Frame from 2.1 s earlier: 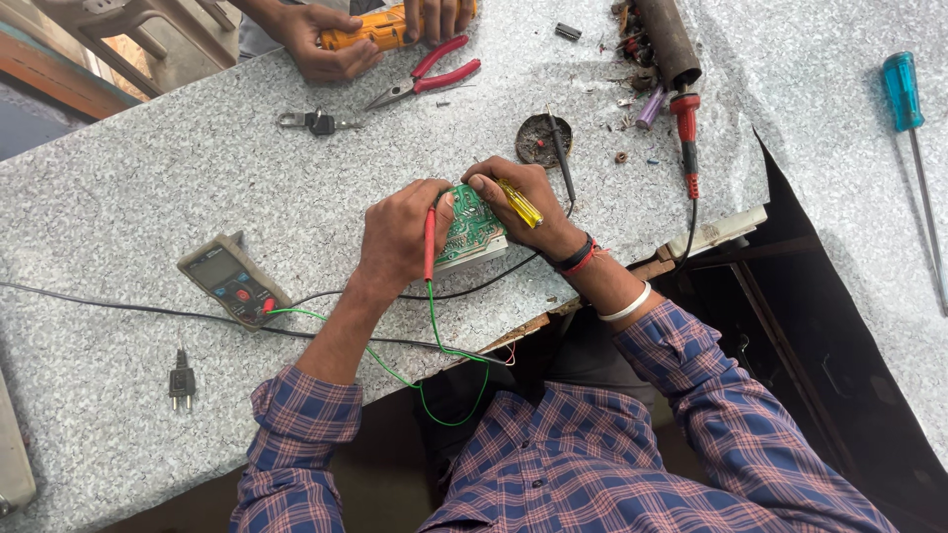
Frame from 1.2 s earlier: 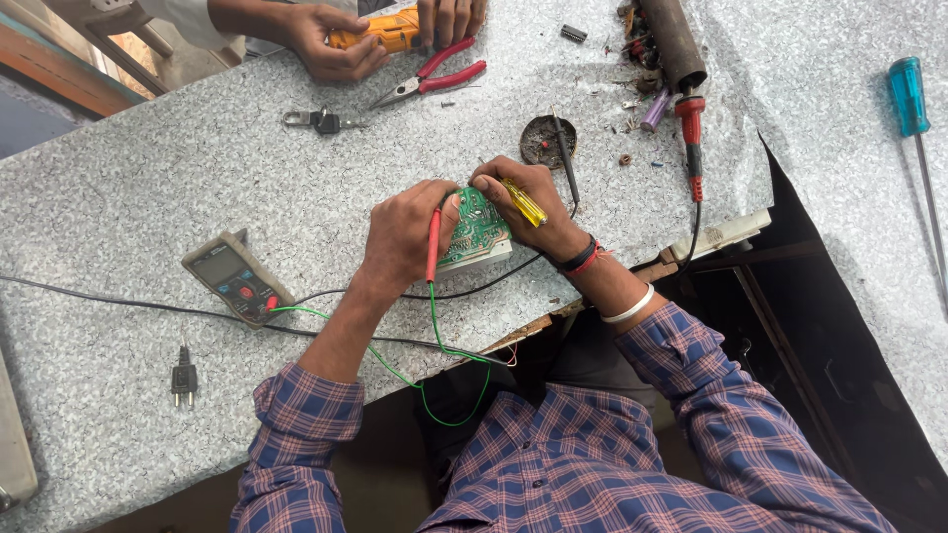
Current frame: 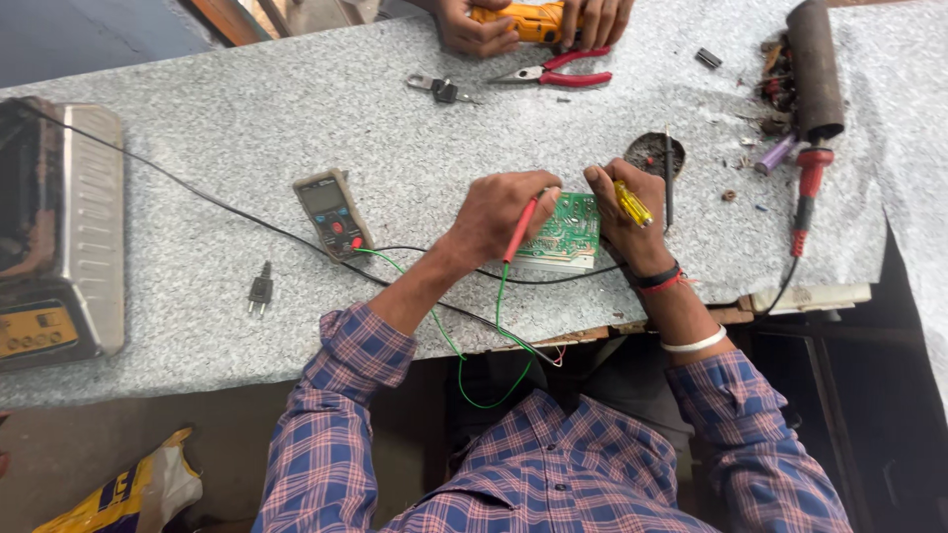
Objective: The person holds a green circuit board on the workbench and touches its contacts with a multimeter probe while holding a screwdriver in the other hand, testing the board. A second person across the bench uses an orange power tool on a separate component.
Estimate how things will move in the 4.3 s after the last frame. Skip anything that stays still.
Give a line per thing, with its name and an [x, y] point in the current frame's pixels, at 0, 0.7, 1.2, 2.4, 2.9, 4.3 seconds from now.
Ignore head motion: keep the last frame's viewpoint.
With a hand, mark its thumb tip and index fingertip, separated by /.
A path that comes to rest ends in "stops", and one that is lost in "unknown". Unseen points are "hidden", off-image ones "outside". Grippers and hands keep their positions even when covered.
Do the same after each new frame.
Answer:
red multimeter probe with green wire: [520, 230] [514, 215] [528, 214] [530, 212] [530, 216] [509, 221]
yellow-handled screwdriver: [630, 203] [634, 193] [634, 205] [659, 215] [667, 209] [656, 219]
left hand: [556, 195]/[556, 191] [549, 176]/[549, 175] [560, 177]/[555, 179] [558, 181]/[542, 189] [559, 187]/[540, 197] [541, 188]/[529, 201]
right hand: [587, 167]/[605, 193] [590, 155]/[612, 188] [597, 152]/[618, 183] [639, 172]/[596, 177] [643, 172]/[593, 185] [625, 185]/[586, 203]

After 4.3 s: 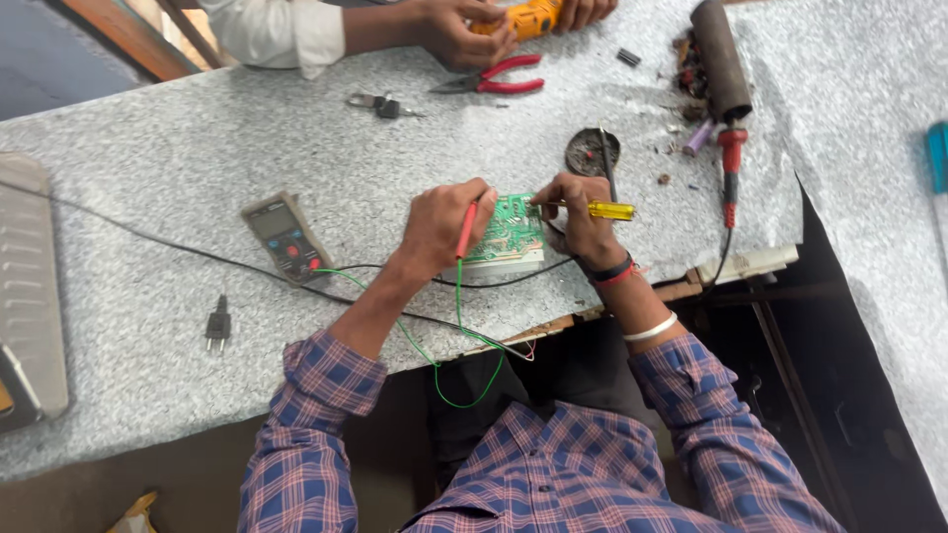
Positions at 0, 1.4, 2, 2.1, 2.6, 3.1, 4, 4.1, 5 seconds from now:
green circuit board with metal heatsink: [507, 234] [483, 230] [485, 229] stops
red multimeter probe with green wire: [467, 228] [421, 200] [429, 200] [431, 201] [443, 196] stops
yellow-handled screwdriver: [604, 210] [583, 217] [588, 214] [589, 213] [589, 207] [595, 204] [585, 211] stops
left hand: [493, 192]/[483, 207] [459, 170]/[473, 184] [465, 166]/[472, 183] [467, 166]/[474, 183] [475, 166]/[477, 180] [479, 161]/[481, 178] [477, 164]/[478, 191] stops
right hand: [571, 181]/[538, 202] [545, 191]/[524, 208] [550, 188]/[526, 203] [551, 185]/[527, 201] [550, 178]/[528, 197] [560, 175]/[533, 193] [544, 184]/[528, 204] stops

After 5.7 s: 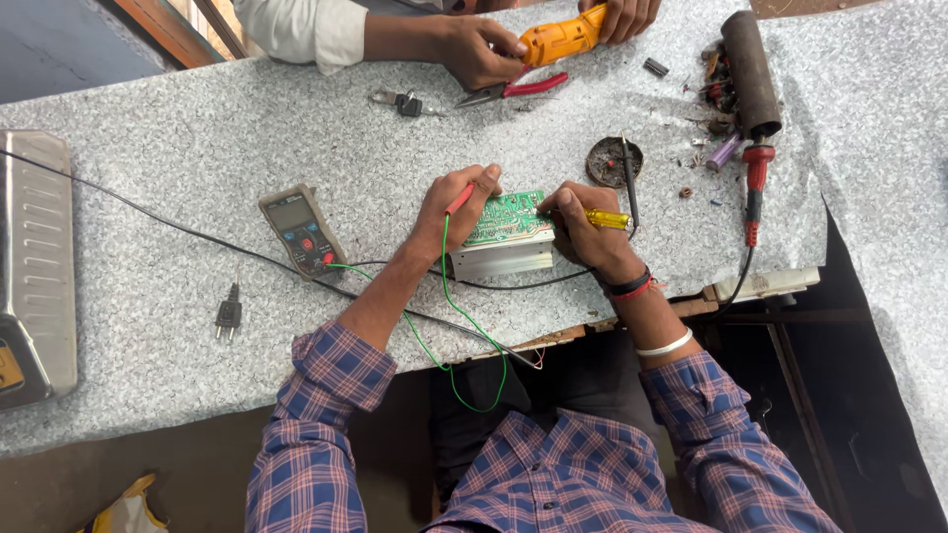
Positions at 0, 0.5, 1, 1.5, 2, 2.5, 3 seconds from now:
left hand: [495, 168]/[495, 193] [493, 169]/[494, 193] [492, 169]/[494, 193] [493, 171]/[493, 195] [492, 167]/[495, 194] [494, 167]/[497, 184] [490, 171]/[494, 164]

